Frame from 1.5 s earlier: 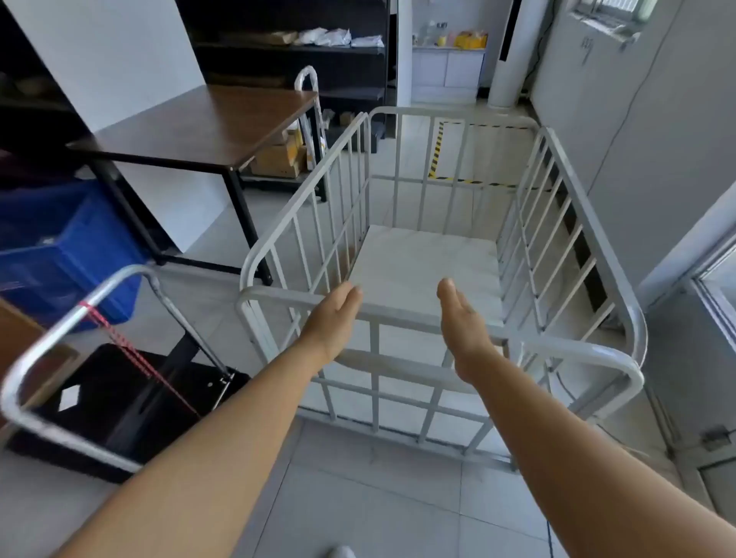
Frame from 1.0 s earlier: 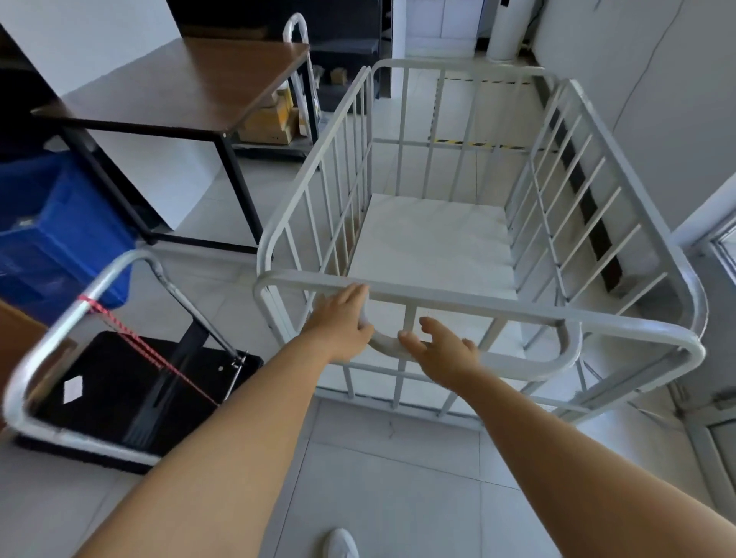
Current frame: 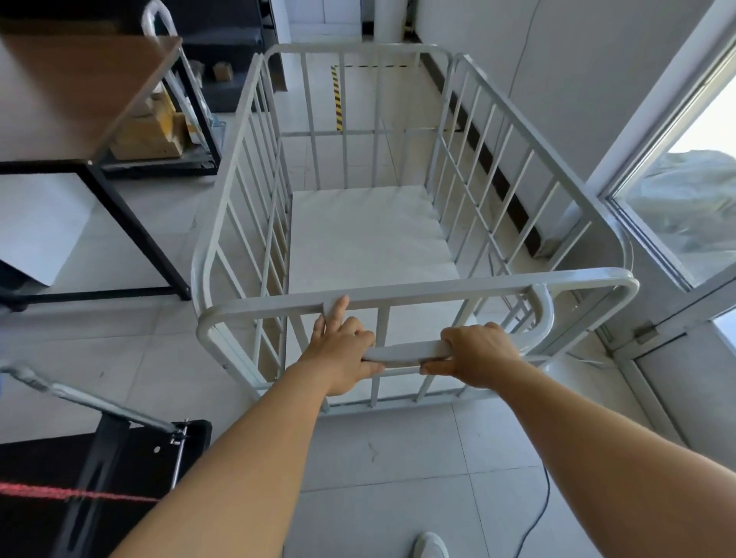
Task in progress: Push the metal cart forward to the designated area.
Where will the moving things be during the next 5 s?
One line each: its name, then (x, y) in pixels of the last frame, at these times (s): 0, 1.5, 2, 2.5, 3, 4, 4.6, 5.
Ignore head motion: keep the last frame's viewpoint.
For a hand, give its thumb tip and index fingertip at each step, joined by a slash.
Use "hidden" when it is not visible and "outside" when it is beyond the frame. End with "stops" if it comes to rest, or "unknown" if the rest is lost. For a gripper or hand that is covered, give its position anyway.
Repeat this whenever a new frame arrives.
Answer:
white metal cage cart: (368, 247) (349, 174) (329, 153) (322, 129) (308, 112) (323, 81) (324, 65) (327, 56)
left hand: (380, 357)/(369, 350) (347, 210)/(329, 208) (303, 175)/(288, 175) (272, 139)/(261, 137) (255, 113)/(247, 112) (276, 69)/(268, 69) (282, 50)/(276, 51) (287, 37)/(283, 39)
right hand: (418, 363)/(452, 351) (368, 213)/(392, 208) (322, 180)/(347, 178) (289, 142)/(312, 141) (271, 116)/(292, 116) (288, 70)/(304, 71) (293, 51)/(308, 55) (296, 38)/(310, 39)

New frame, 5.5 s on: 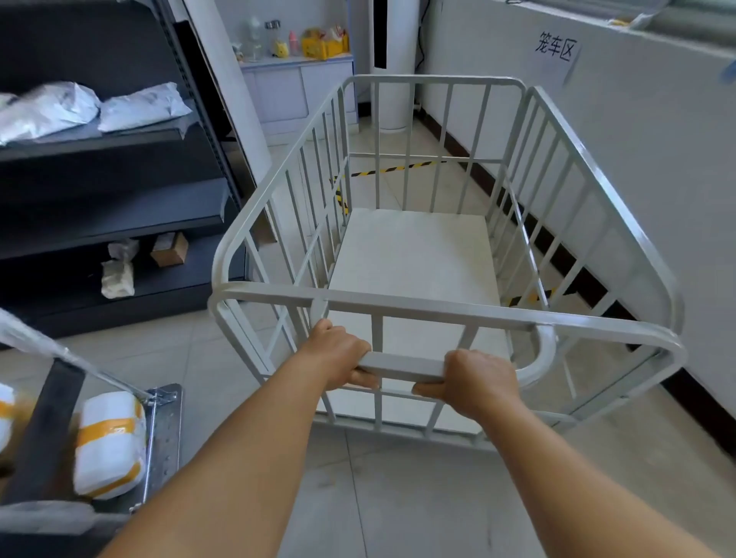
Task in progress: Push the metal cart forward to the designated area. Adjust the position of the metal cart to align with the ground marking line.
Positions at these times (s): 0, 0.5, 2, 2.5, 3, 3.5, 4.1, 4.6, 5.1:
white metal cage cart: (416, 267) (413, 203) (508, 129) (531, 117) (518, 118) (496, 114) (457, 113) (429, 117) (413, 120)
left hand: (380, 372)/(364, 368) (400, 283)/(388, 282) (540, 178)/(517, 180) (555, 162)/(537, 163) (551, 156)/(532, 157) (508, 143)/(490, 124) (427, 135)/(413, 115) (393, 137)/(394, 112) (385, 136)/(400, 114)
right hand: (411, 381)/(450, 377) (428, 288)/(457, 285) (558, 175)/(565, 173) (570, 160)/(578, 156) (564, 159)/(568, 155) (505, 145)/(504, 125) (422, 134)/(425, 121) (392, 143)/(406, 137) (398, 148)/(409, 145)

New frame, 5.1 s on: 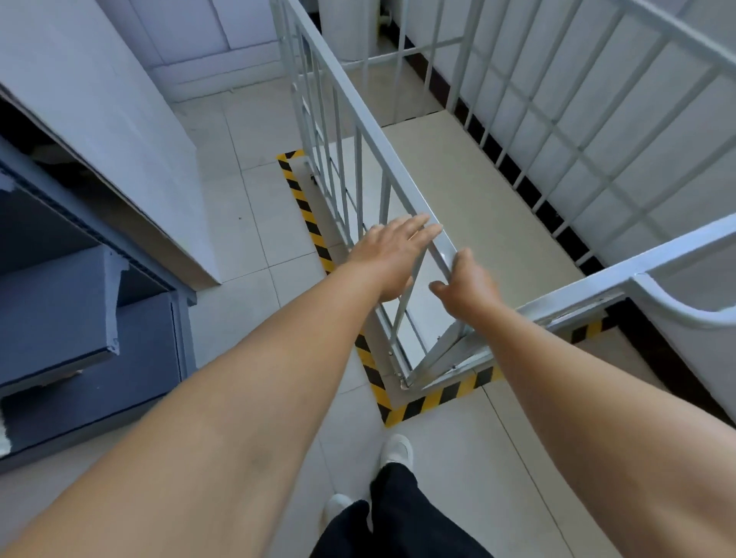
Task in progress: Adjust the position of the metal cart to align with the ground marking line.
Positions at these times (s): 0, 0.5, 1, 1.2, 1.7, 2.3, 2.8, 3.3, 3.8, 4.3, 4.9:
white metal cage cart: (454, 207) (447, 194) (422, 188) (431, 183) (462, 183) (441, 164) (438, 159) (430, 153) (430, 149) (436, 150) (433, 158)
left hand: (407, 268)/(436, 216) (419, 240)/(442, 221) (417, 239)/(435, 228) (442, 239)/(460, 227) (470, 242)/(486, 233) (458, 230)/(484, 220) (467, 225)/(476, 216) stops
right hand: (431, 280)/(452, 272) (438, 271)/(444, 272) (439, 273)/(439, 272) (463, 273)/(464, 270) (492, 273)/(491, 270) (478, 254)/(488, 252) (476, 249)/(478, 250) (489, 253)/(482, 252) stops

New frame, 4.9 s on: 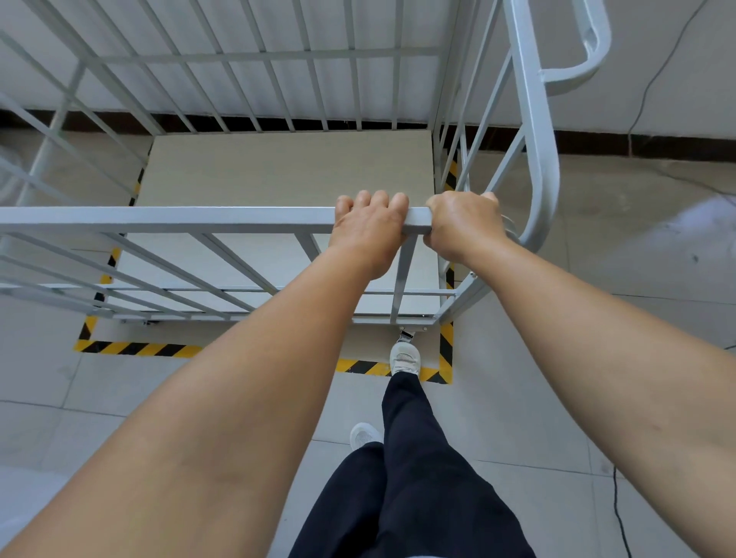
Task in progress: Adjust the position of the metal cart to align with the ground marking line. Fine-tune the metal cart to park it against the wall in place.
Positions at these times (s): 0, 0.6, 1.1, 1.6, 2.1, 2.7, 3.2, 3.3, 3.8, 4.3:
white metal cage cart: (282, 201) (284, 200) (297, 194) (362, 183) (276, 205) (276, 205) (276, 205) (276, 205) outside outside
left hand: (401, 218)/(396, 205) (397, 222)/(397, 208) (407, 225)/(397, 209) (461, 224)/(442, 170) (536, 155)/(499, 127) (658, 1)/outside outside outside outside outside
right hand: (432, 219)/(432, 223) (433, 221)/(433, 225) (426, 228)/(429, 224) (462, 242)/(443, 188) (541, 157)/(535, 97) (657, 8)/outside outside outside outside outside

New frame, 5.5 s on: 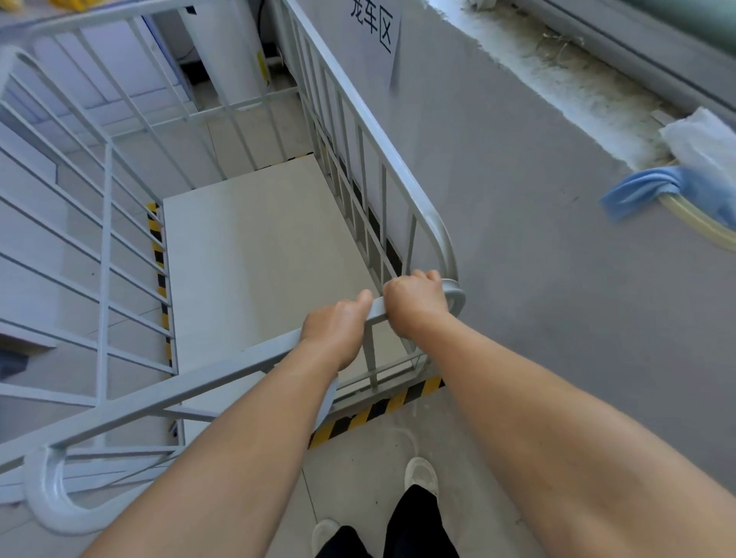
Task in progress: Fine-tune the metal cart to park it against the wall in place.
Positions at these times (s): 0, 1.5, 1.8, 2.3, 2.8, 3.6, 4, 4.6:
white metal cage cart: (265, 270) (329, 250) (339, 245) (324, 260) (310, 260) (291, 264) (299, 257) (290, 269)
left hand: (353, 321)/(361, 306) (461, 288)/(436, 289) (460, 290)/(430, 295) (455, 305)/(428, 311) (438, 322)/(412, 327) (420, 300)/(391, 310) (416, 291)/(393, 312) (415, 292)/(393, 313)
right hand: (401, 306)/(391, 296) (443, 244)/(439, 244) (437, 244)/(440, 252) (432, 254)/(435, 265) (417, 268)/(423, 275) (379, 263)/(377, 265) stops

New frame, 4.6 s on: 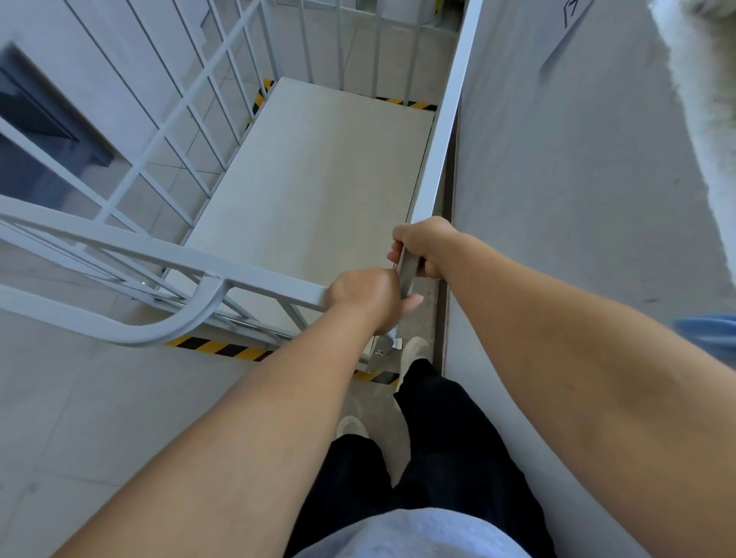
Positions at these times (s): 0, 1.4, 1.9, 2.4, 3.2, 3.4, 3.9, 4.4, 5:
white metal cage cart: (311, 198) (321, 191) (318, 198) (319, 201) (307, 214) (306, 212) (324, 188) (338, 167) (354, 147)
left hand: (416, 291)/(383, 298) (417, 299)/(384, 304) (420, 293)/(388, 297) (417, 294)/(385, 303) (405, 302)/(374, 305) (406, 302)/(374, 305) (410, 294)/(387, 289) (406, 301)/(392, 303) (389, 300)/(375, 310)
right hand: (398, 237)/(396, 241) (401, 249)/(396, 254) (403, 244)/(399, 247) (403, 244)/(399, 247) (393, 254)/(388, 256) (394, 254)/(389, 257) (395, 252)/(391, 253) (390, 254)/(387, 258) (368, 252)/(375, 253)

